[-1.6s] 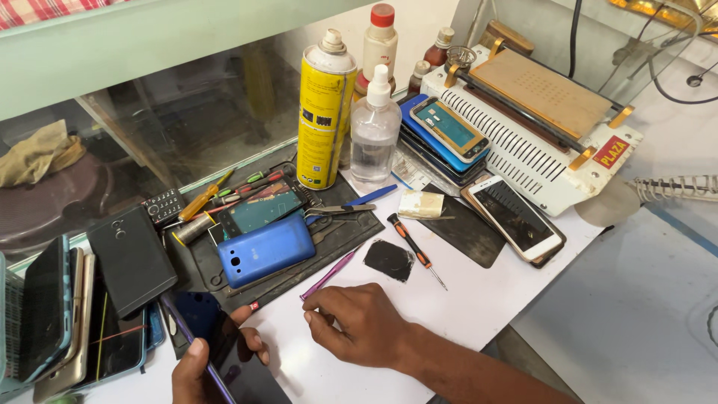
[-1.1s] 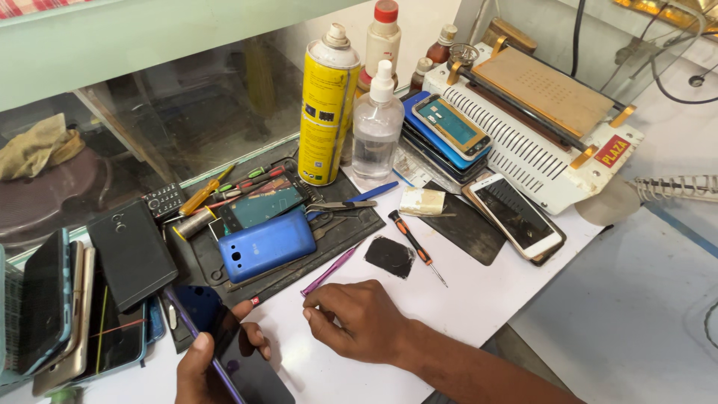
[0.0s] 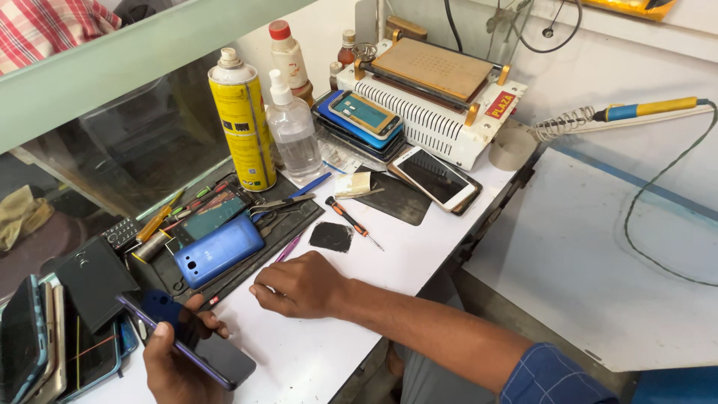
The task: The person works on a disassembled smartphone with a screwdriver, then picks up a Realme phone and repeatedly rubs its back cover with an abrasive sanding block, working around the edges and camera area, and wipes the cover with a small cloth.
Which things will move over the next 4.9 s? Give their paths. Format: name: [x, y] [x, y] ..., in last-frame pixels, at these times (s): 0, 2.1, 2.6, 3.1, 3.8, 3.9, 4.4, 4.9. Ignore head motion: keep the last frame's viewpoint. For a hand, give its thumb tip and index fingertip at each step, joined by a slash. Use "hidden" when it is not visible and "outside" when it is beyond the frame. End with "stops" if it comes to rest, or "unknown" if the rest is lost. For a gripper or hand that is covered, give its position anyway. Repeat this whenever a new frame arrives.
purple Realme smartphone: [186, 340] hidden hidden hidden [158, 334] [181, 344] [215, 306] [249, 286]
right hand: [256, 289]/[266, 289] [341, 18]/[360, 54] [346, 20]/[371, 42] outside/[352, 26] [338, 194]/[325, 175] [291, 258]/[279, 237] [242, 309]/[246, 310] [291, 275]/[285, 295]

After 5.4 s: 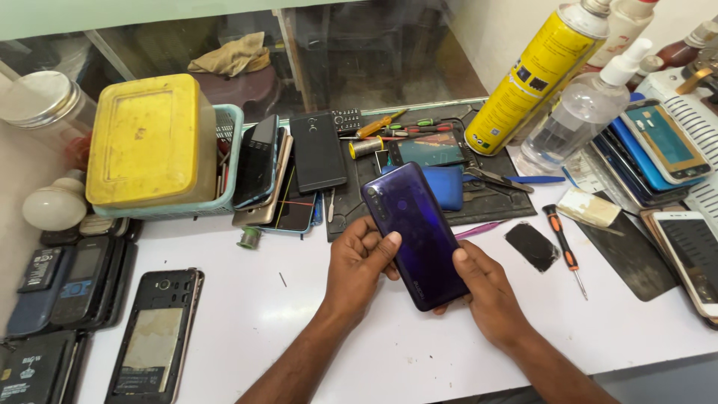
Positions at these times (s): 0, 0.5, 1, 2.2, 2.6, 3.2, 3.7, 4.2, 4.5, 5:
purple Realme smartphone: [417, 236] [427, 242] [427, 248] [417, 241] [386, 238] [359, 237] [331, 221] [341, 219] [354, 214] [362, 227]
orange and black screwdriver: [565, 249] [565, 249] [565, 249] [565, 249] [565, 249] [565, 249] [565, 249] [565, 249] [561, 244] [563, 209]
left hand: [397, 235]/[400, 227] [402, 242]/[406, 229] [374, 219]/[383, 204] [394, 234]/[403, 227] [367, 218]/[379, 198] [337, 210]/[379, 204] [293, 196]/[347, 184] [303, 200]/[349, 192] [317, 204]/[348, 199] [355, 216]/[375, 214]
right hand: [460, 252]/[430, 254] [471, 252]/[416, 258] [475, 255]/[416, 261] [467, 249]/[430, 264] [454, 258]/[433, 257] [457, 254]/[449, 242] [485, 234]/[481, 221] [594, 235]/[606, 242] [568, 273]/[591, 285] [559, 232]/[557, 234]

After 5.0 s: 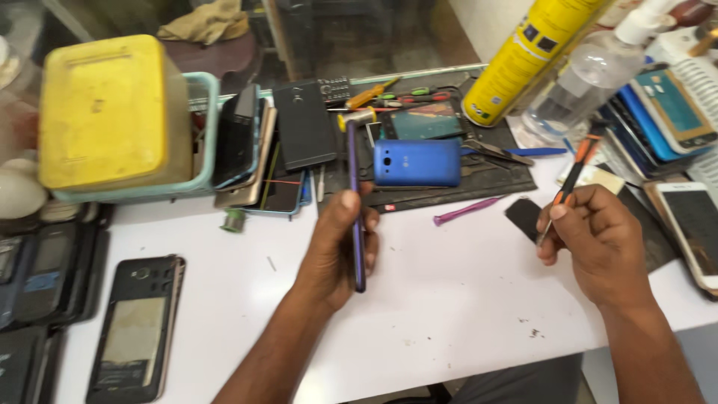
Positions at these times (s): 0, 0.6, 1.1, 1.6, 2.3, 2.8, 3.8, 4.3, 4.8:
purple Realme smartphone: [356, 206] [362, 205] [359, 200] [363, 199] [335, 200] [368, 218] [383, 256] stops
orange and black screwdriver: [570, 183] [399, 246] [321, 303] [333, 344] [399, 245] [427, 248] [427, 248] [427, 248] hidden
small black card printed GLASS: [525, 218] [525, 218] [525, 218] [525, 218] [525, 218] [541, 219] [475, 190] [482, 188] [467, 213]
left hand: [347, 195]/[369, 192] [359, 189]/[366, 206] [354, 184]/[361, 203] [365, 190]/[370, 189] [325, 188]/[357, 172] [362, 198]/[390, 181] [391, 233]/[396, 219] [395, 235]/[399, 220] [400, 236]/[415, 218]
right hand: [560, 207]/[557, 209] [426, 254]/[436, 230] [420, 281]/[437, 257] [421, 298]/[434, 285] [439, 277]/[437, 258] [532, 229]/[557, 202] [466, 192]/[464, 170] [475, 204]/[463, 190] [450, 219]/[446, 213]

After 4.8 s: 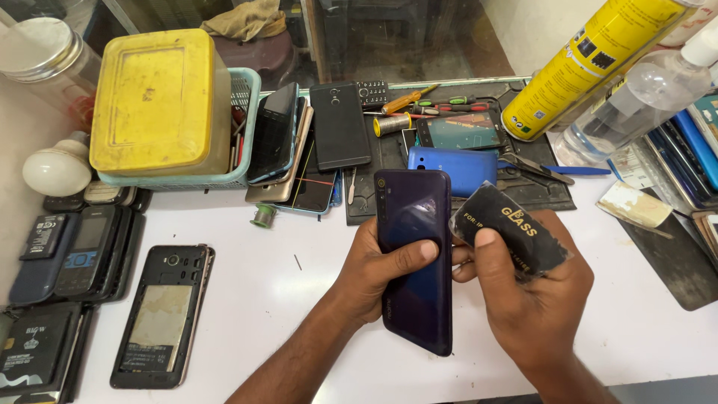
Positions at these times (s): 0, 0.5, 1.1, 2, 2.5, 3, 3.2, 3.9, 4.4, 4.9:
small black card printed GLASS: [510, 231] [509, 234] [508, 229] [521, 208] [504, 224] [522, 221] [519, 226] [517, 221] [522, 222] [511, 230]
left hand: [431, 247]/[446, 230] [437, 248]/[447, 225] [429, 245]/[431, 225] [432, 242]/[427, 217] [437, 244]/[427, 214] [444, 250]/[432, 218] [448, 252]/[434, 217] [451, 250]/[437, 217] [441, 250]/[436, 224] [434, 240]/[428, 214]
right hand: [484, 234]/[480, 227] [487, 236]/[481, 227] [479, 234]/[481, 214] [486, 224]/[508, 210] [473, 231]/[497, 222] [468, 227]/[465, 238] [467, 228]/[469, 227] [474, 222]/[472, 228] [474, 235]/[471, 238] [465, 236]/[463, 246]

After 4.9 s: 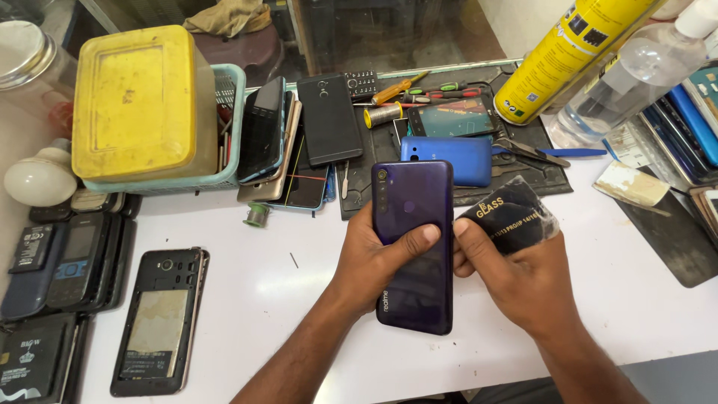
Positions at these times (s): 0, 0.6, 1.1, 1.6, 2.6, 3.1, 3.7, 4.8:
purple Realme smartphone: [414, 247] [416, 251] [430, 258] [450, 231] [404, 256] [410, 253] [427, 259] [428, 262]
small black card printed GLASS: [507, 218] [509, 222] [556, 193] [558, 177] [510, 235] [517, 237] [569, 247] [557, 230]
left hand: [431, 230]/[424, 204] [432, 229]/[429, 208] [436, 259]/[438, 207] [409, 233]/[433, 203] [413, 217]/[413, 188] [428, 231]/[412, 190] [448, 273]/[434, 220] [451, 277]/[435, 232]
right hand: [463, 225]/[461, 235] [470, 232]/[457, 239] [508, 192]/[493, 191] [518, 162]/[516, 166] [455, 251]/[445, 249] [459, 246]/[456, 249] [504, 250]/[495, 236] [517, 249]/[506, 244]

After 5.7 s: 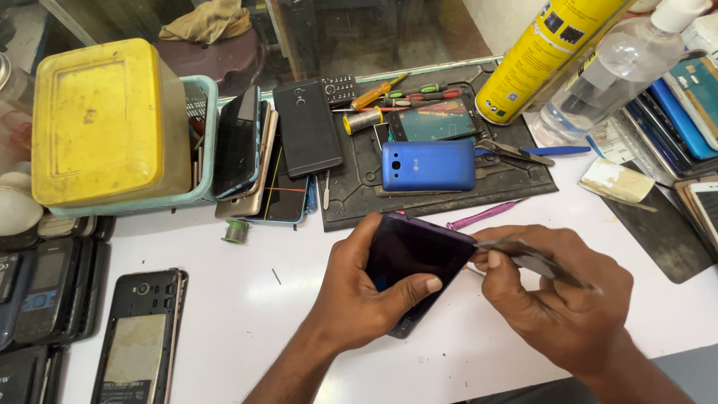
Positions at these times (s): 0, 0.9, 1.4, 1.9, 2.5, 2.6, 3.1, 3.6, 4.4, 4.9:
purple Realme smartphone: [415, 270] [418, 274] [415, 276] [413, 276] [407, 285] [409, 286] [403, 289] [408, 291] [406, 294] [412, 295]
small black card printed GLASS: [536, 260] [543, 246] [539, 248] [523, 235] [508, 234] [508, 237] [498, 229] [505, 228] [495, 233] [508, 228]
left hand: [440, 282]/[421, 243] [443, 286]/[424, 247] [442, 285]/[423, 249] [439, 284]/[424, 239] [429, 271]/[414, 227] [430, 269]/[414, 223] [427, 264]/[412, 222] [431, 264]/[417, 222] [430, 267]/[417, 227] [435, 270]/[422, 229]
right hand: [491, 256]/[504, 240] [493, 259]/[492, 246] [490, 255]/[489, 248] [481, 252]/[477, 251] [475, 242]/[463, 232] [472, 236]/[463, 230] [467, 234]/[455, 224] [472, 230]/[459, 225] [463, 240]/[452, 233] [474, 231]/[460, 230]

